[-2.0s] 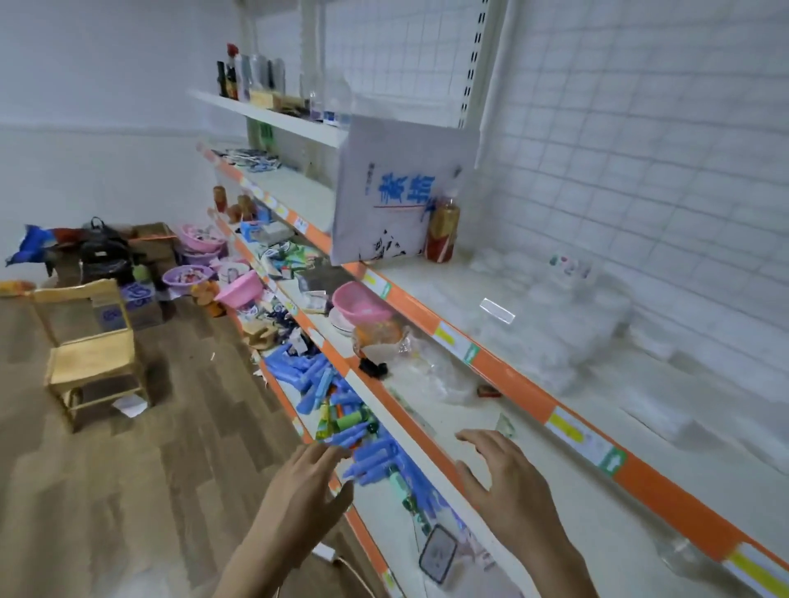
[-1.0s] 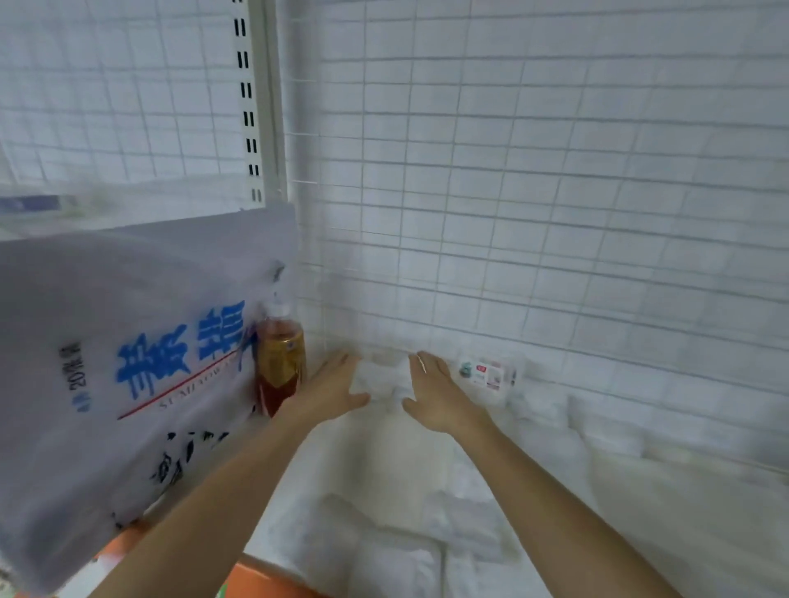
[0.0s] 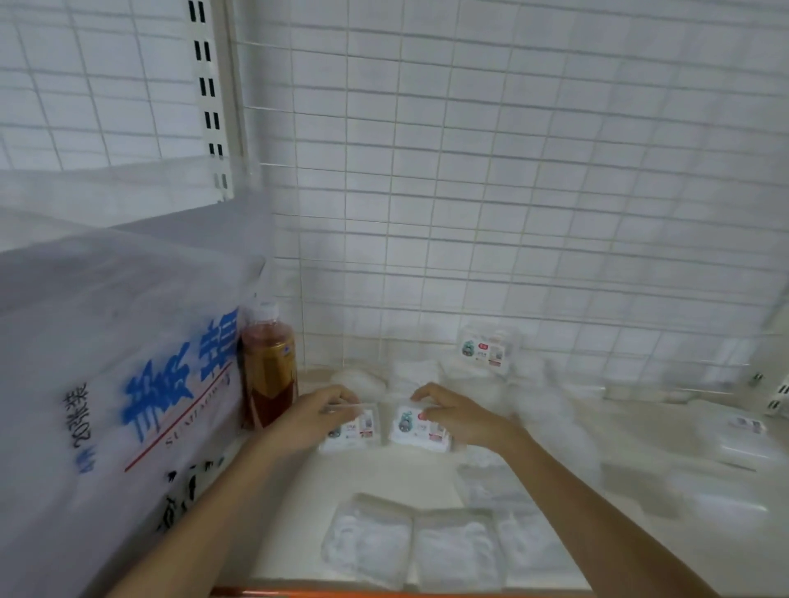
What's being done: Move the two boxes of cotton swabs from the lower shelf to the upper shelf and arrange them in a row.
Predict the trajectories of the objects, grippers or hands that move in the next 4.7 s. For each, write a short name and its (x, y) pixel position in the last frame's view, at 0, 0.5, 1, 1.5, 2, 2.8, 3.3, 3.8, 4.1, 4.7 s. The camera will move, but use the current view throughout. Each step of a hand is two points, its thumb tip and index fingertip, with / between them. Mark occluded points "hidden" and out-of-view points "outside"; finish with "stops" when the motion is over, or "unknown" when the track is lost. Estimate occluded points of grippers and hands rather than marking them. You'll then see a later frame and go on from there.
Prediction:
clear plastic box of cotton swabs: (350, 428) (350, 445) (468, 439) outside outside outside outside outside outside outside
clear plastic box of cotton swabs: (419, 427) (409, 434) (570, 451) outside outside outside outside outside outside outside
left hand: (360, 410)/(360, 408) (354, 478)/(350, 419) (450, 470)/(465, 404) outside outside outside outside outside outside outside
right hand: (421, 411)/(410, 400) (415, 463)/(412, 407) (562, 480)/(567, 411) outside outside outside outside outside outside outside

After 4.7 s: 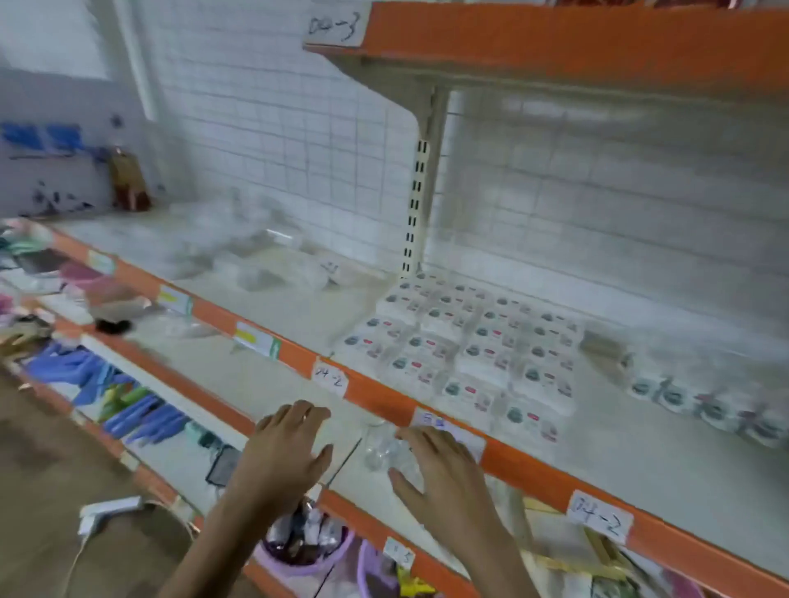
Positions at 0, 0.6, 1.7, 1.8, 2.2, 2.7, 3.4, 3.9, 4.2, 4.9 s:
clear plastic box of cotton swabs: hidden hidden hidden hidden hidden hidden (197, 185) (170, 235) (178, 284) (253, 473)
clear plastic box of cotton swabs: (228, 194) (228, 194) (228, 194) (228, 194) (228, 194) (231, 193) (219, 186) (168, 251) (147, 318) outside
left hand: (324, 450)/(321, 428) outside (97, 199)/(104, 189) (119, 190)/(125, 179) (210, 199)/(227, 173) (225, 201)/(236, 178) (186, 183)/(199, 178) (149, 236)/(180, 213) (147, 287)/(189, 261) (211, 479)/(282, 437)
right hand: (385, 476)/(385, 449) (93, 508)/(94, 469) (143, 198)/(149, 188) (167, 191)/(173, 182) (235, 200)/(235, 174) (234, 202)/(240, 175) (217, 203)/(231, 176) (161, 266)/(189, 237) (135, 335)/(173, 307) outside

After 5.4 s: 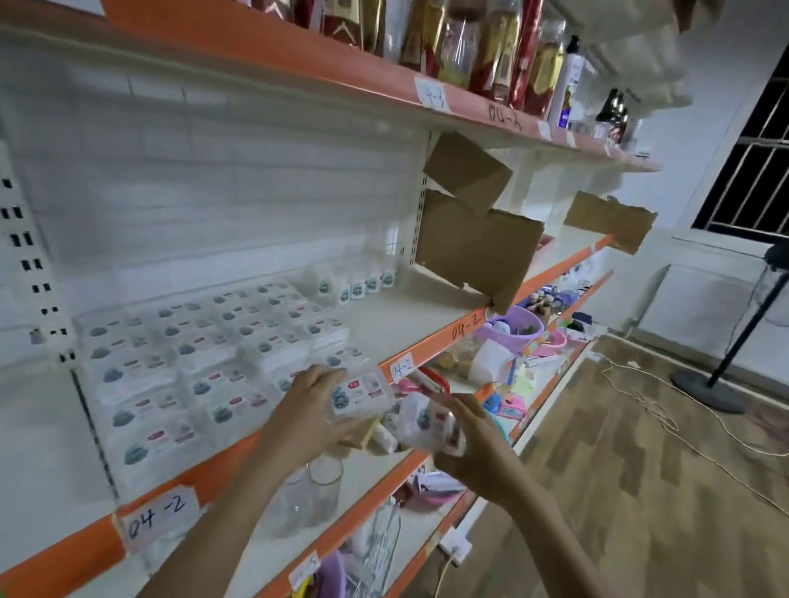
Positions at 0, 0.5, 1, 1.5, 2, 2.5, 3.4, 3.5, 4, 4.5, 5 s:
clear plastic box of cotton swabs: (359, 396) (228, 348) (129, 388) (148, 400) stops
clear plastic box of cotton swabs: (430, 424) (318, 329) (224, 360) (224, 367) stops
left hand: (363, 415)/(347, 363) (239, 369)/(212, 327) (136, 412)/(105, 368) (148, 426)/(126, 391) (202, 416)/(168, 411) outside unknown
right hand: (430, 452)/(429, 390) (321, 352)/(303, 306) (241, 367)/(207, 330) (249, 378)/(234, 363) (294, 397)/(279, 387) outside/(265, 596) unknown

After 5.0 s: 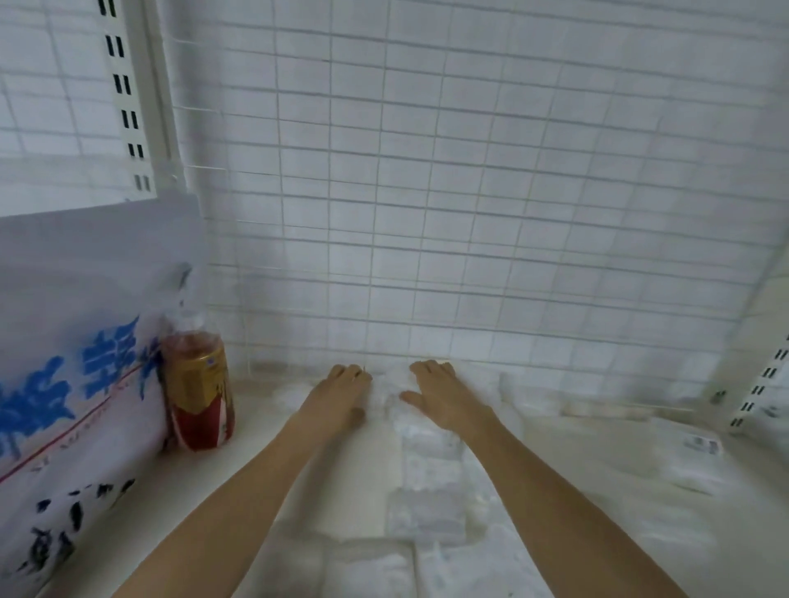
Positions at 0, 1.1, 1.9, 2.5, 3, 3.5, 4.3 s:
clear plastic box of cotton swabs: (367, 392) (387, 414) outside outside outside outside outside
clear plastic box of cotton swabs: (409, 385) (446, 408) outside hidden hidden outside outside
left hand: (358, 406)/(366, 378) (383, 440)/(387, 384) outside outside outside outside outside
right hand: (401, 388)/(413, 367) (457, 435)/(457, 379) outside unknown

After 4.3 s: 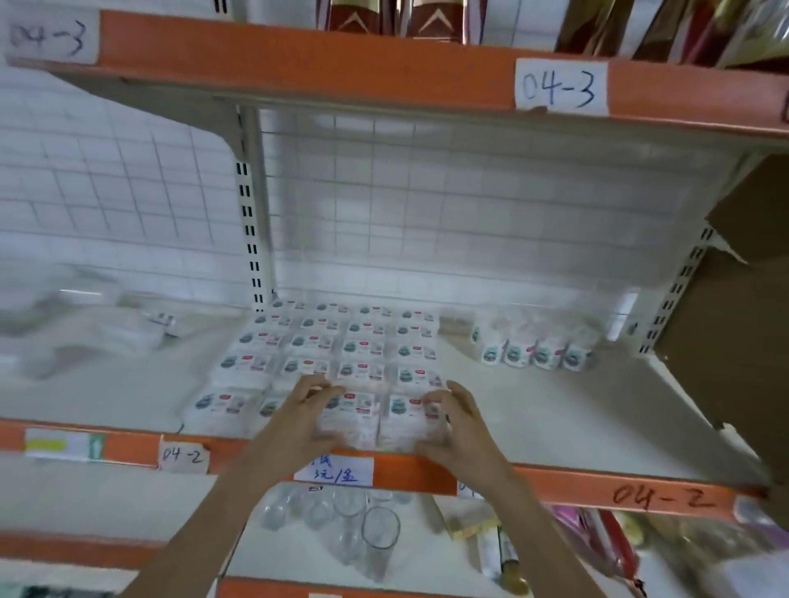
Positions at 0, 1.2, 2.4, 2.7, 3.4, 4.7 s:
left hand: (345, 440)/(349, 387) (346, 445)/(339, 407) outside outside outside outside
right hand: (415, 445)/(416, 401) (423, 463)/(424, 425) outside outside outside (7, 272)/(4, 274)

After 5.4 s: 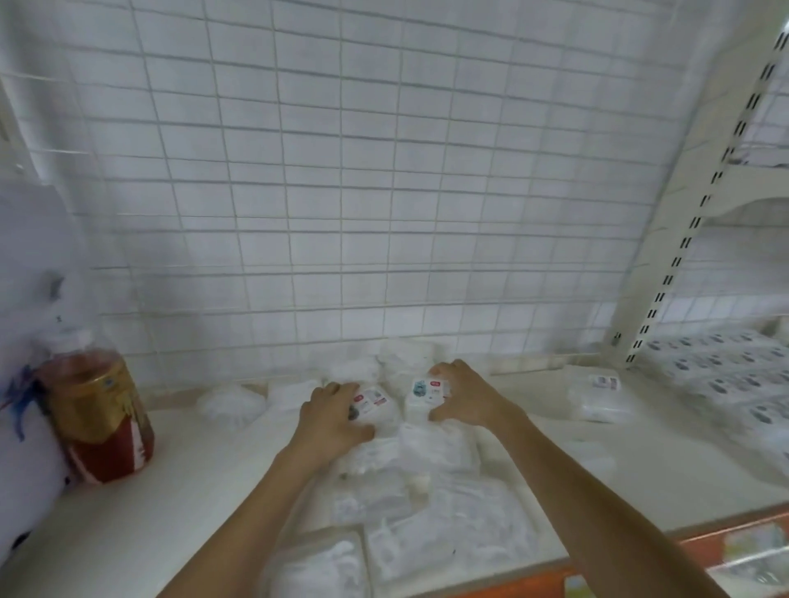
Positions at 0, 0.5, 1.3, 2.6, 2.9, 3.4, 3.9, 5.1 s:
clear plastic box of cotton swabs: (370, 404) (560, 439) outside outside outside outside outside hidden
clear plastic box of cotton swabs: (427, 393) (672, 476) outside outside outside outside outside hidden
left hand: (373, 426)/(360, 382) (576, 481)/(557, 401) outside outside outside outside outside outside
right hand: (426, 415)/(429, 370) (650, 500)/(641, 425) outside outside outside outside outside outside

